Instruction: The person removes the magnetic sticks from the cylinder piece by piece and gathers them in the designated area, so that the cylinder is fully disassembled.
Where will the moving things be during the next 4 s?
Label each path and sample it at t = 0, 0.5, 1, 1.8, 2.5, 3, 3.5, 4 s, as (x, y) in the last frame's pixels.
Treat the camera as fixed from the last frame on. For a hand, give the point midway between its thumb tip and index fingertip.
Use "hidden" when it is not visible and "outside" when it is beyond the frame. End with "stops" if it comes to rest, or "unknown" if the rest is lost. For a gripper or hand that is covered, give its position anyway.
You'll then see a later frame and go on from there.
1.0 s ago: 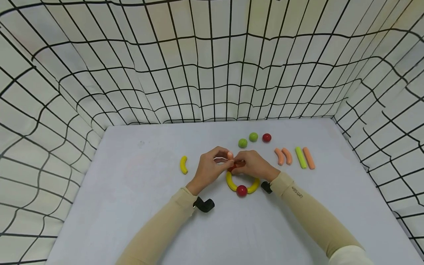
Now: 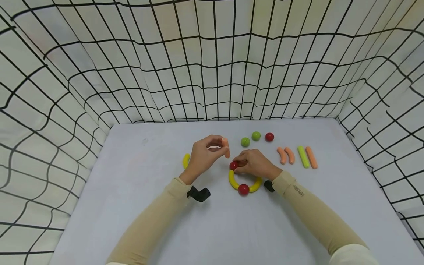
straight orange stick: (226, 147) (195, 149) (171, 164) (159, 170) stops
left hand: (218, 145) (189, 144) (165, 158) (155, 165) (150, 165) (159, 161) (185, 168) (214, 178)
right hand: (225, 166) (225, 166) (225, 166) (225, 167) (228, 164) (235, 172) (237, 184) (232, 189)

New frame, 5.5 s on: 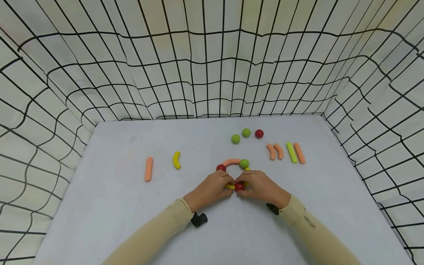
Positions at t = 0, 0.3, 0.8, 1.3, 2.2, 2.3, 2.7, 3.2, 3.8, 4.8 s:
red ball: (221, 169) (221, 169) (221, 169) (221, 170) (221, 173) (221, 174) (222, 179) stops
left hand: (225, 187) (224, 189) (224, 191) (221, 179) (215, 176) (215, 176) (216, 180) stops
right hand: (228, 188) (229, 188) (232, 186) (230, 185) (216, 188) (216, 188) (220, 190) (221, 189) (220, 190) (223, 184)

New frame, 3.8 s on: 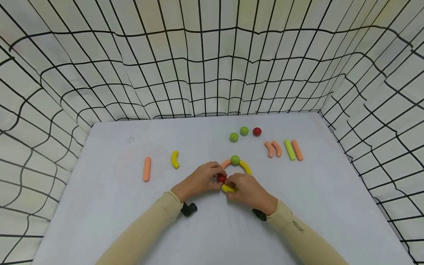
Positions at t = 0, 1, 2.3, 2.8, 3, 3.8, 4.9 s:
red ball: (221, 179) (220, 179) (222, 185) stops
curved yellow stick: (229, 189) (232, 182) (281, 167) (285, 171) (286, 171) hidden (287, 171)
long curved orange stick: (225, 164) (225, 164) (222, 169) (222, 170) (222, 170) (220, 174) (220, 178)
left hand: (216, 181) (215, 180) (217, 186) (217, 188) (217, 188) (211, 173) (223, 165)
right hand: (219, 189) (221, 183) (270, 165) (274, 166) (275, 166) (264, 165) (221, 185)

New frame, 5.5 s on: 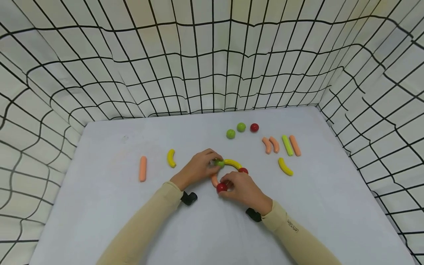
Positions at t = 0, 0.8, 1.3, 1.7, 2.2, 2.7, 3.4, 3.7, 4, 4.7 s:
red ball: (221, 188) (233, 184) (234, 183) (235, 181) (237, 180) (238, 180) (244, 170) (245, 157) (243, 147) (240, 137)
red ball: (243, 172) (236, 160) (236, 159) (233, 158) (233, 156) (228, 159) stops
curved yellow stick: (233, 163) (223, 158) (224, 158) (222, 158) (222, 157) (217, 160) stops
long curved orange stick: (215, 180) (219, 183) (222, 183) (223, 184) (225, 184) (226, 183) (226, 185) (225, 186) (223, 188) (221, 188)
left hand: (213, 164) (207, 168) (212, 178) (212, 181) (213, 181) (215, 181) (214, 183) (213, 184) (211, 186) (209, 187)
right hand: (212, 188) (224, 185) (225, 184) (226, 183) (228, 181) (230, 180) (236, 171) (237, 158) (235, 147) (234, 138)

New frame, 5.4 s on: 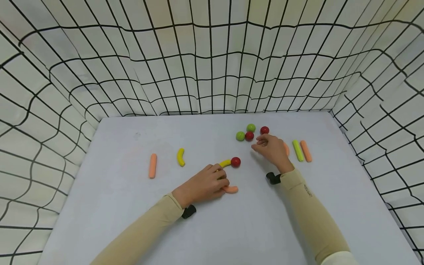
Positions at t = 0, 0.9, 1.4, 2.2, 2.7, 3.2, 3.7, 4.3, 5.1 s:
red ball: (236, 162) (236, 162) (232, 162) (227, 162) stops
curved yellow stick: (225, 163) (225, 164) (223, 167) (221, 168) (220, 168) (220, 168) (220, 169) (220, 169) (220, 177)
long curved orange stick: (230, 189) (228, 189) (232, 190) (237, 191) (250, 184) (276, 171) (281, 170) (283, 175) (283, 175)
green ball: hidden (217, 178) (220, 184) (225, 187) stops
left hand: (217, 187) (211, 180) (214, 185) (219, 188) (220, 187) (220, 188) (221, 189) (221, 190) (214, 183)
right hand: (246, 143) (228, 177) (219, 190) (225, 191) (237, 183) (264, 169) (271, 169) (273, 168) (247, 176)

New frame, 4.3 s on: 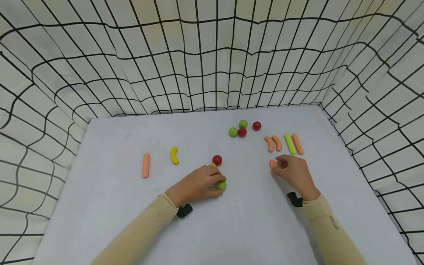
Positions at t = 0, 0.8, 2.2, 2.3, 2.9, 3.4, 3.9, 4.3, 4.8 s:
red ball: (217, 160) (217, 160) (206, 166) stops
curved yellow stick: (213, 166) (214, 174) (217, 185) stops
green ball: (221, 185) (221, 185) (227, 184) (227, 184) (231, 178) (233, 153) (234, 143) (233, 142) (224, 138)
left hand: (215, 186) (207, 180) (212, 186) stops
right hand: (266, 163) (240, 171) (219, 182) (219, 183) (224, 177) (226, 153) (227, 143) stops

